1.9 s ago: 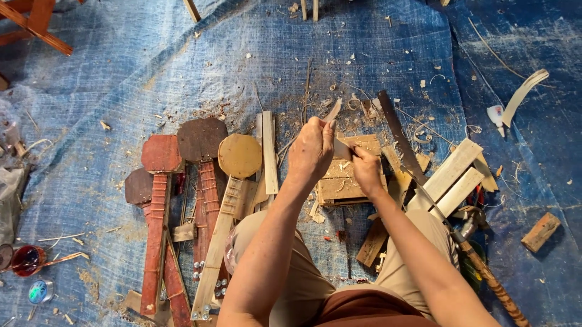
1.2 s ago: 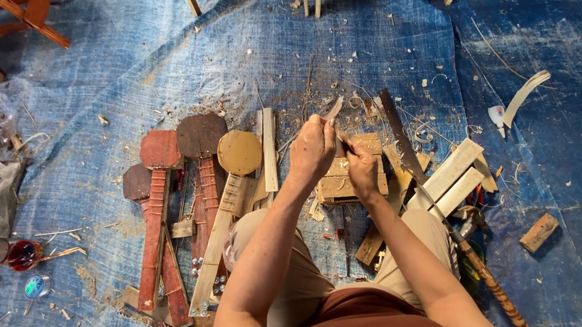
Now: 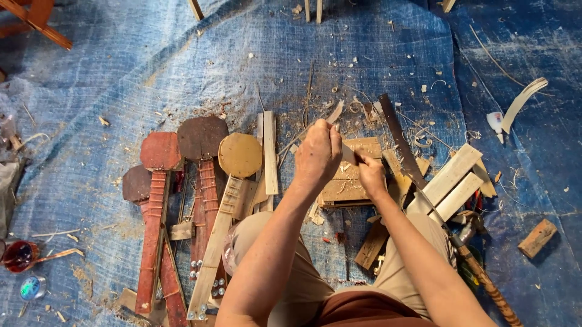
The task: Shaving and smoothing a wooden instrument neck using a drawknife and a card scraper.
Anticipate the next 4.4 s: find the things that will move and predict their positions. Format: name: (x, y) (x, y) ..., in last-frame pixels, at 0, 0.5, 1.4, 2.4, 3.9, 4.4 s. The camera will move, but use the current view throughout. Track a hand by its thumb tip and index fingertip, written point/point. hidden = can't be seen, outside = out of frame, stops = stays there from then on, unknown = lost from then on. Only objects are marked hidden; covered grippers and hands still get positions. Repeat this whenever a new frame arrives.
pale unfinished wooden instrument neck: (345, 151) (343, 148) (341, 146) (334, 143) (346, 146) (341, 144)
folded red and grey sandpaper: (357, 157) (360, 161) (345, 148) (340, 145) (361, 160) (347, 148)
left hand: (330, 126)/(333, 131) (327, 124)/(330, 128) (328, 124)/(331, 128) (323, 124)/(322, 126) (330, 123)/(333, 124) (328, 124)/(329, 125)
right hand: (358, 166)/(351, 157) (359, 169)/(354, 167) (345, 161)/(338, 147) (343, 159)/(335, 150) (363, 168)/(356, 167) (349, 157)/(341, 153)

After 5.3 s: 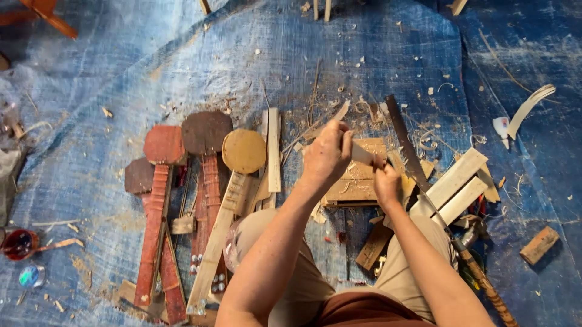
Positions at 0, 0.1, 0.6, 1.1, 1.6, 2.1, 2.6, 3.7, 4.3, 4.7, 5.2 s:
pale unfinished wooden instrument neck: (357, 153) (359, 147) (358, 147) (337, 167) (337, 153) (347, 127) (355, 146) (371, 126) (364, 129) (360, 128) (366, 124)
folded red and grey sandpaper: (379, 162) (370, 152) (400, 184) (380, 215) (376, 208) (379, 189) (382, 183) (383, 180) (381, 179) (379, 174) (377, 175)
left hand: (349, 129)/(346, 129) (351, 131)/(349, 129) (342, 104)/(333, 96) (282, 86)/(287, 92) (300, 89)/(307, 96) (335, 101)/(345, 112) (345, 108)/(353, 124) (373, 118)/(370, 125) (364, 111)/(365, 122) (361, 110)/(362, 120) (370, 116)/(367, 118)
right hand: (375, 167)/(372, 162) (371, 164)/(366, 154) (396, 189)/(399, 181) (385, 222)/(378, 207) (371, 215)/(373, 194) (380, 195)/(380, 189) (384, 192)/(382, 184) (376, 185)/(376, 178) (381, 187)/(379, 181) (373, 182)/(372, 176) (372, 182)/(370, 176)

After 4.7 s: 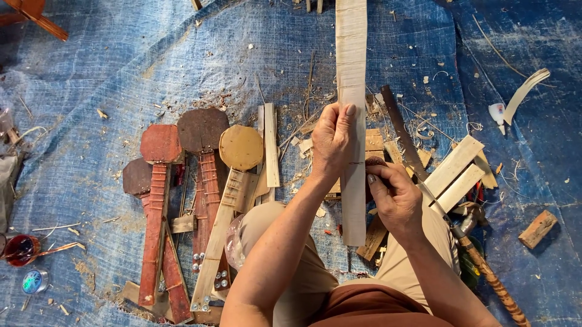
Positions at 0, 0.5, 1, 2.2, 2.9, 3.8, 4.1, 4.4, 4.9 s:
pale unfinished wooden instrument neck: (353, 124) (359, 119) (365, 118) (363, 117) (343, 141) (377, 130) (381, 145) (386, 145) (386, 149)
folded red and grey sandpaper: (374, 169) (373, 170) (374, 171) (372, 167) (356, 170) (381, 138) (421, 95) (444, 83) (443, 85)
left hand: (353, 106)/(355, 116) (362, 111)/(360, 113) (369, 114)/(364, 113) (368, 113)/(363, 111) (342, 104)/(363, 107) (362, 121)/(371, 130) (375, 126)/(383, 143) (378, 128)/(386, 142) (378, 131)/(385, 147)
right hand: (369, 177)/(367, 171) (368, 177)/(366, 171) (372, 178)/(370, 173) (371, 174)/(369, 168) (355, 193)/(358, 191) (386, 157)/(369, 149) (412, 129)/(399, 118) (431, 115)/(418, 105) (427, 114)/(417, 107)

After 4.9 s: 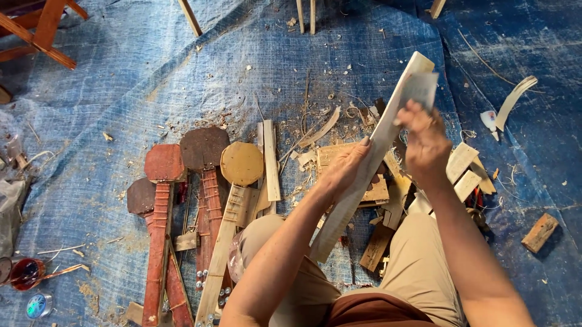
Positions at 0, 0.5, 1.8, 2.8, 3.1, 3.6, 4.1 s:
pale unfinished wooden instrument neck: (373, 156) (372, 156) (343, 142) (340, 137) (320, 124) stops
folded red and grey sandpaper: (419, 93) (421, 72) (348, 154) (351, 149) (338, 203) (335, 197) (329, 177)
left hand: (364, 140)/(373, 154) (367, 142)/(374, 148) (329, 117)/(347, 129) (324, 114)/(343, 124) (305, 108)/(327, 116) (299, 105)/(321, 116) (297, 105)/(317, 115)
right hand: (407, 121)/(397, 114) (410, 102)/(402, 94) (352, 186)/(336, 182) (353, 181)/(339, 174) (343, 234)/(329, 226) (342, 228)/(326, 220) (336, 211)/(319, 207)

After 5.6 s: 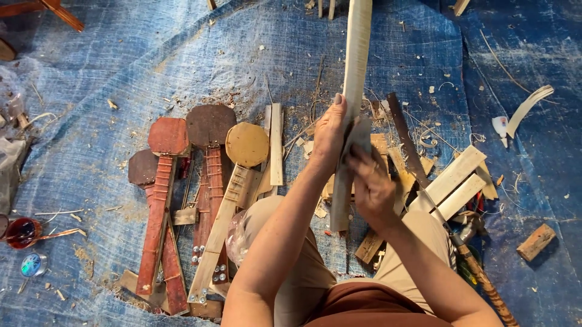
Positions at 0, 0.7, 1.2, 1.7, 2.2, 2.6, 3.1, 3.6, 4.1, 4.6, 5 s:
pale unfinished wooden instrument neck: (351, 114) (352, 121) (342, 114) (337, 106) (340, 135) (356, 136) (351, 140) (363, 152) (368, 158) (374, 163) (382, 142)
folded red and grey sandpaper: (358, 139) (360, 129) (348, 159) (346, 199) (357, 178) (360, 137) (359, 124) (375, 120) (385, 114) (395, 103) (432, 110)
left hand: (340, 96)/(349, 99) (345, 102)/(349, 102) (333, 97)/(341, 95) (330, 90)/(331, 78) (331, 98)/(354, 96) (349, 105)/(370, 114) (345, 108)/(357, 106) (362, 121)/(368, 116) (376, 124)/(383, 115) (390, 132)/(398, 122) (373, 122)/(388, 113)
right hand: (359, 174)/(347, 162) (358, 166)/(345, 155) (352, 186)/(338, 174) (352, 219)/(342, 210) (361, 213)/(354, 199) (352, 165)/(344, 150) (362, 151)/(349, 138) (383, 146)/(369, 137) (386, 139)/(378, 130) (406, 123)/(396, 112) (440, 122)/(440, 111)

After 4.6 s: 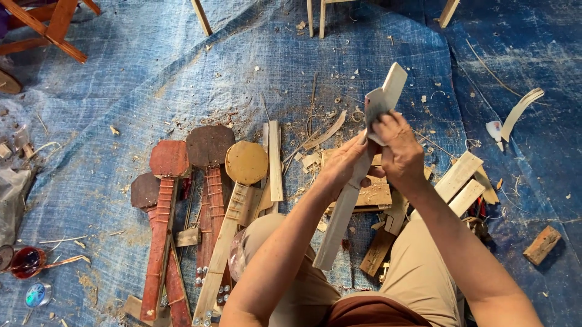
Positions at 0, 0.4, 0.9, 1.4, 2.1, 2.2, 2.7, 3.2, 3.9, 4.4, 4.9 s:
pale unfinished wooden instrument neck: (360, 168) (364, 148) (331, 128) (334, 123) (359, 130) (362, 134) (350, 126) (350, 116) (358, 180) (348, 178) (348, 178)
folded red and grey sandpaper: (376, 109) (414, 113) (357, 212) (397, 199) (413, 167) (419, 168) (419, 145) (400, 179) hidden hidden hidden
left hand: (371, 138)/(380, 127) (355, 129)/(371, 119) (321, 118)/(318, 109) (329, 121)/(321, 111) (372, 137)/(376, 138) (375, 143)/(378, 139) (372, 141)/(365, 124) (370, 152)/(371, 134) (368, 140)/(347, 116) (369, 142)/(349, 117) (387, 206)/(388, 177)
right hand: (388, 128)/(377, 118) (423, 125)/(422, 114) (375, 200)/(369, 200) (410, 189)/(391, 184) (433, 184)/(433, 175) (439, 183)/(439, 174) (409, 164)/(402, 152) (363, 186)/(384, 158) (354, 218)/(367, 212) (376, 211)/(381, 202) (402, 236)/(420, 218)

